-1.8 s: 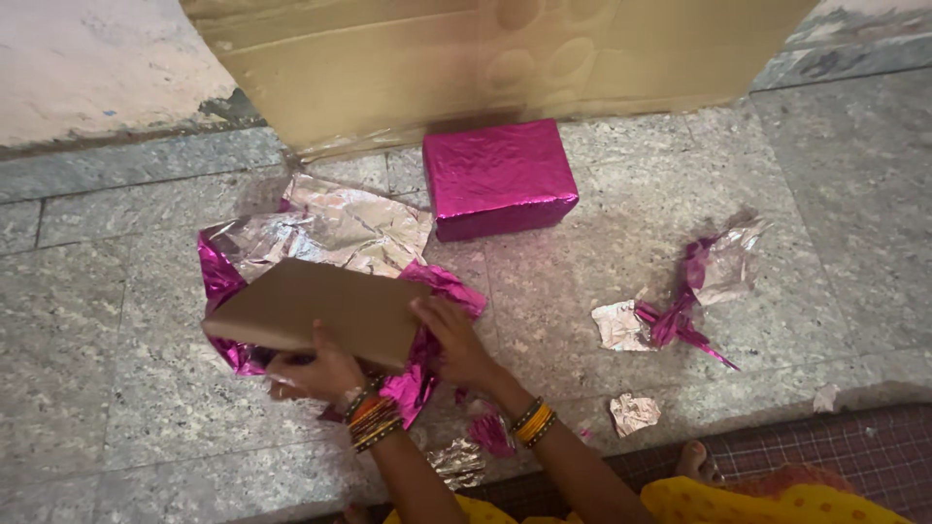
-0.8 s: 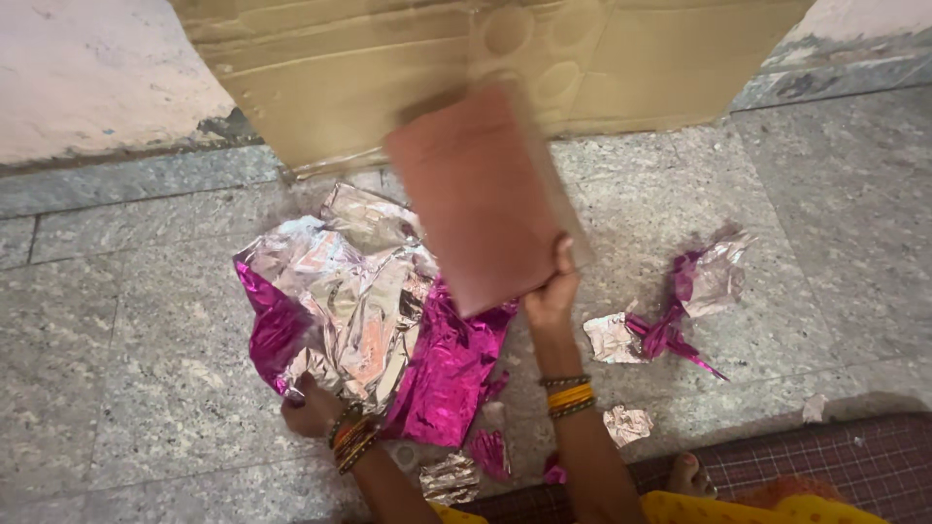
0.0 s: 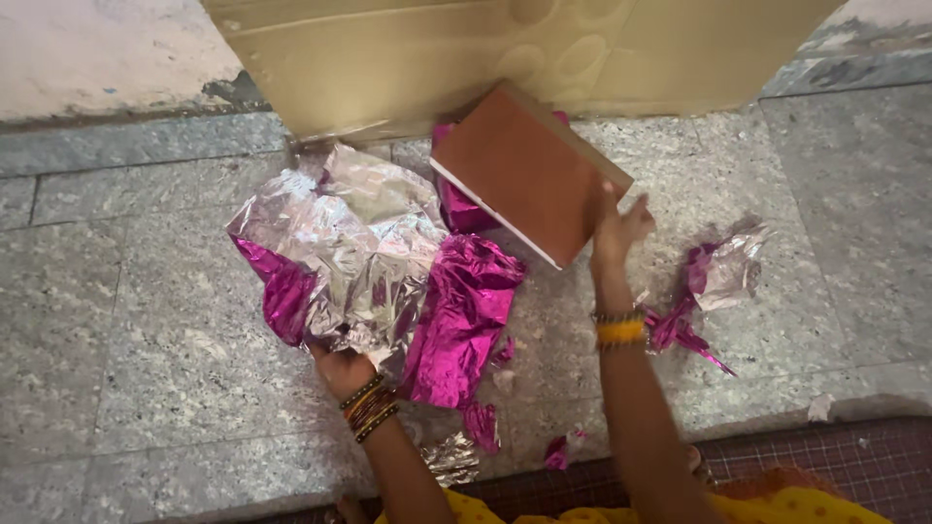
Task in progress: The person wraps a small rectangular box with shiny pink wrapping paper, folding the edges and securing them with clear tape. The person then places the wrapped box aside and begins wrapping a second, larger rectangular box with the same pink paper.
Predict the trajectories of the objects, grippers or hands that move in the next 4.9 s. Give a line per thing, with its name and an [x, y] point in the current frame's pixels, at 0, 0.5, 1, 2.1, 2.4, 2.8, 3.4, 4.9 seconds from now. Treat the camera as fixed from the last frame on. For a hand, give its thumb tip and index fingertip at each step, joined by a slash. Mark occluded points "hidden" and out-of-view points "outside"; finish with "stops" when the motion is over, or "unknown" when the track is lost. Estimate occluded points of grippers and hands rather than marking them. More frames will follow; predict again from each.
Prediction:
large pink and silver wrapping sheet: [371, 277] [348, 251] [365, 272] [364, 254] [366, 260] [411, 279] [414, 287] [493, 348]
small pink foil scrap: [504, 354] [545, 317] [584, 283] [650, 272] stops
left hand: [330, 332]/[317, 318] [344, 310]/[343, 304] [361, 328]/[364, 329] [338, 336]/[332, 357] [321, 355]/[305, 373] [316, 364]/[310, 374] [297, 379]/[298, 384] [404, 328]/[365, 310]
right hand: [607, 190]/[634, 191] [457, 402]/[452, 380] [613, 294]/[608, 298] [432, 340]/[455, 288] [513, 316]/[512, 300] [607, 301]/[608, 296] [495, 325]/[503, 306] [509, 292]/[525, 259]

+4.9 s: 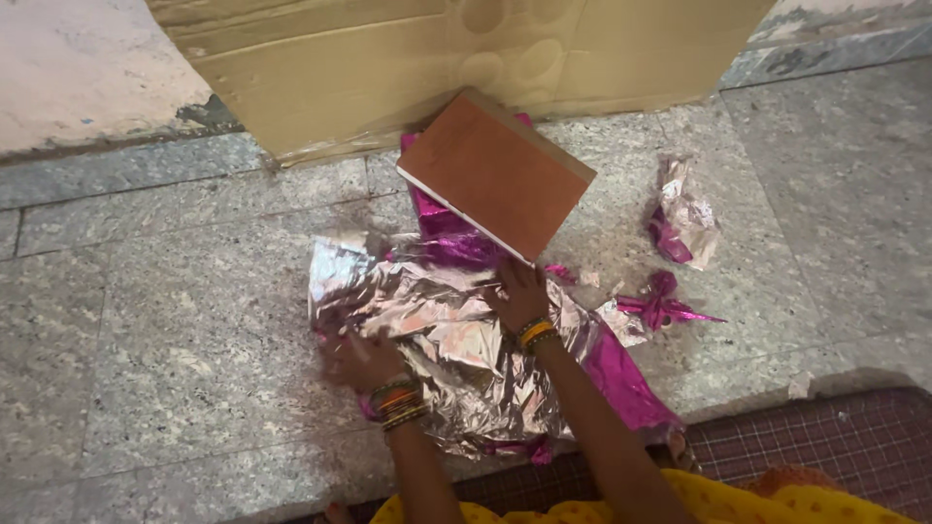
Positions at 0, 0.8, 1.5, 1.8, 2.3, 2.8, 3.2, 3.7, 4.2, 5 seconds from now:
brown book: [497, 175] [497, 175] [497, 175] [497, 175] [497, 175] [495, 172] [496, 206] [565, 268] [573, 291] [541, 300]
large pink and silver wrapping sheet: [473, 346] [475, 349] [475, 355] [478, 352] [484, 354] [483, 353] [484, 356] [496, 367] [501, 355] [509, 365]
left hand: [384, 332]/[343, 317] [296, 361]/[287, 361] [385, 324]/[348, 302] [322, 329]/[276, 337] [434, 278]/[421, 257] [484, 315]/[472, 281] [495, 316]/[464, 273] [479, 276]/[481, 234] [491, 236]/[486, 205] [444, 303]/[440, 293]
right hand: [486, 290]/[500, 257] [504, 277]/[507, 257] [485, 312]/[489, 272] [492, 310]/[492, 266] [494, 312]/[494, 271] [566, 206]/[540, 215] [556, 252]/[542, 236] [644, 296]/[632, 280] [651, 315]/[635, 300] [608, 320]/[593, 311]

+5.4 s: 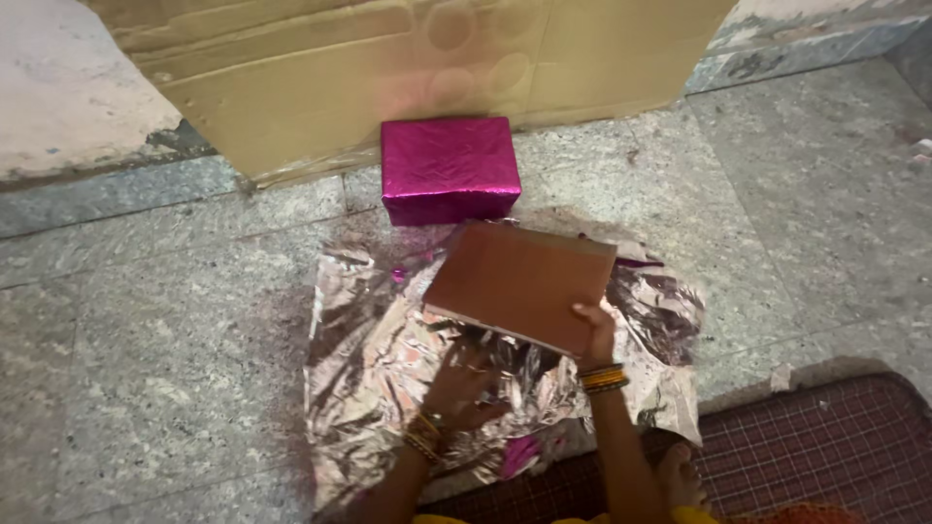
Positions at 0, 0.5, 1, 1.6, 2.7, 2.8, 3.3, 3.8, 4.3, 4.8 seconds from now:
brown book: [521, 287] [487, 297] [462, 300] [451, 302] [446, 313] [449, 315] [443, 318] [431, 306] [436, 306] [446, 315]
large pink and silver wrapping sheet: [488, 364] [513, 331] [502, 335] [502, 337] [505, 339] [508, 342] [504, 339] [465, 321] [458, 315] [467, 307]
left hand: [511, 406]/[498, 379] [501, 370]/[511, 335] [552, 439]/[563, 390] [503, 364]/[480, 318] [361, 321]/[355, 317] [359, 319]/[355, 319] [350, 323]/[346, 319] [377, 396]/[370, 406] [407, 287]/[372, 271] [418, 327]/[380, 321]
right hand: [582, 308]/[572, 296] [492, 343]/[499, 325] [453, 355]/[437, 357] [497, 295]/[482, 315] [487, 317]/[485, 310] [492, 318]/[488, 314] [488, 315]/[484, 318] [468, 273]/[470, 252] [455, 337]/[500, 309] [502, 320]/[515, 284]

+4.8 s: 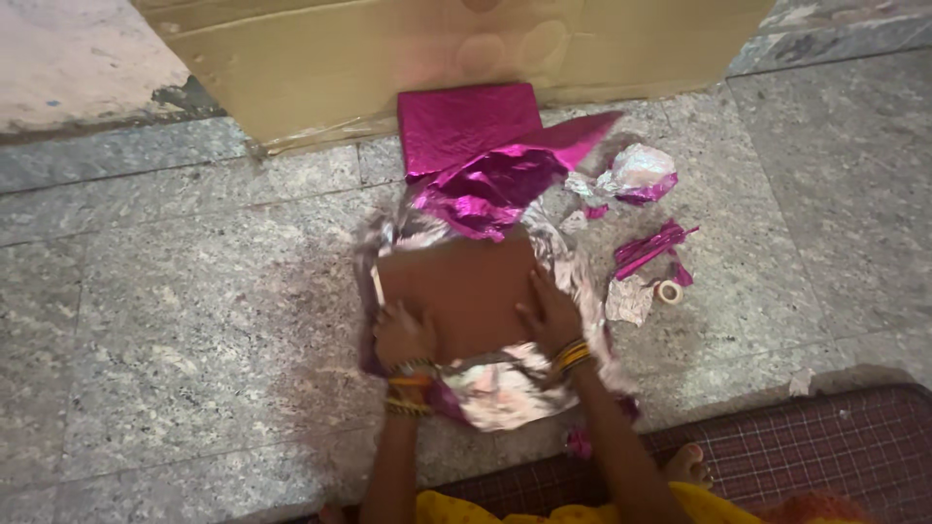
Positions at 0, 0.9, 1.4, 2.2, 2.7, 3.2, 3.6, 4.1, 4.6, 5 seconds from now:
large pink and silver wrapping sheet: [485, 291] [504, 314] [495, 319] [487, 300] [483, 309] [492, 321] [485, 322] [474, 323] [480, 317] [479, 314]
left hand: [431, 308]/[392, 299] [335, 328]/[331, 315] [409, 299]/[374, 285] [386, 301]/[384, 280] [398, 295]/[393, 276] [404, 305]/[417, 298] [400, 291]/[400, 281] [388, 259]/[380, 238] stops
right hand: [519, 307]/[535, 270] [395, 417]/[375, 373] [530, 246]/[557, 222] [478, 235]/[489, 245] [495, 299]/[490, 300] [591, 338]/[584, 341] [566, 249]/[559, 248] [541, 254]/[541, 237] [560, 249]/[558, 242] [555, 252]/[554, 239]

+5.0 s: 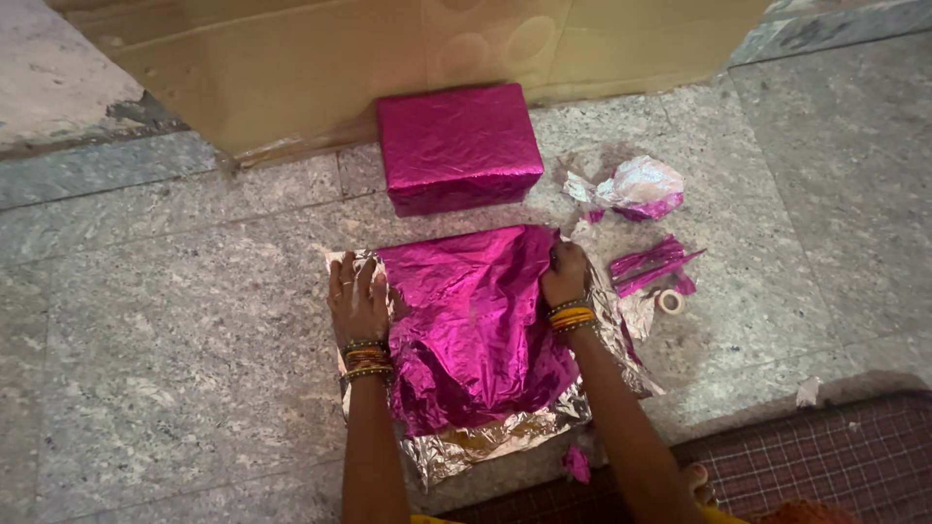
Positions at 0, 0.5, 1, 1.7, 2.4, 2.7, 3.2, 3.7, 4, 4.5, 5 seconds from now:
large pink and silver wrapping sheet: [473, 341] [476, 337] [479, 336] [480, 326] [480, 328] [486, 324] [481, 326] [478, 334] stops
left hand: [381, 278]/[371, 261] [380, 276]/[371, 260] [379, 275]/[370, 259] [380, 267]/[372, 250] [379, 273]/[373, 269] [415, 251]/[391, 268] [391, 261]/[393, 262] [394, 279]/[395, 285] [398, 287]/[385, 296] [385, 249]/[385, 278] [381, 253]/[373, 269]
right hand: [553, 264]/[552, 249] [560, 233]/[581, 206] [564, 222]/[552, 216] [569, 211]/[565, 200] [571, 216]/[579, 199] [561, 273]/[567, 266] [557, 263]/[556, 260] [552, 258]/[556, 249] [566, 249]/[566, 243] [560, 221]/[582, 199] [575, 214]/[583, 203]

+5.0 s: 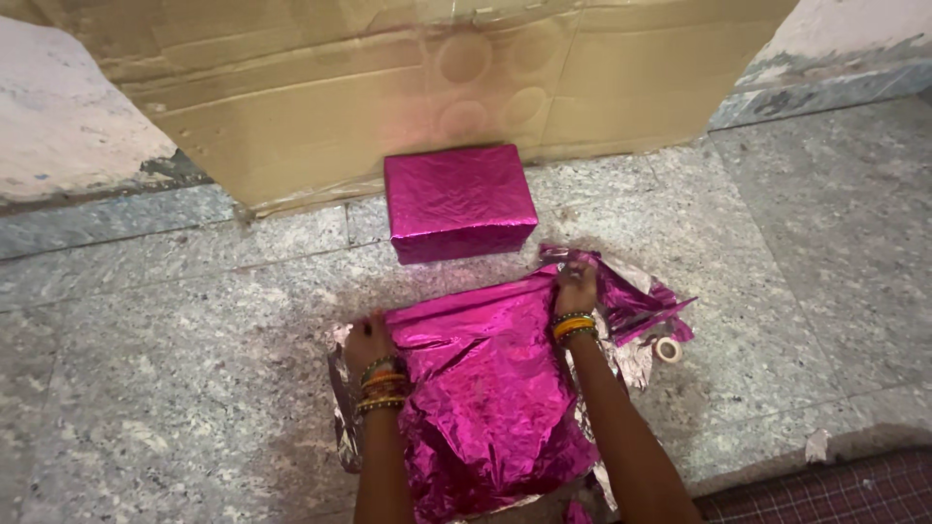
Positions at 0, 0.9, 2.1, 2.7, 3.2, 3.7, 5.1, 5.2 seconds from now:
small tape roll: [667, 349] [667, 349] [667, 349] [667, 349] [667, 349] [667, 349] [712, 311] [718, 315]
left hand: [379, 307]/[372, 322] [442, 438]/[394, 366] [442, 414]/[399, 358] [419, 407]/[403, 356] [463, 394]/[434, 343] [480, 406]/[436, 342] stops
right hand: [565, 270]/[573, 259] [565, 401]/[551, 329] [532, 324]/[549, 293] [541, 359]/[548, 327] [507, 372]/[500, 347] [490, 374]/[493, 356] [697, 297]/[702, 297] [703, 299]/[710, 301]

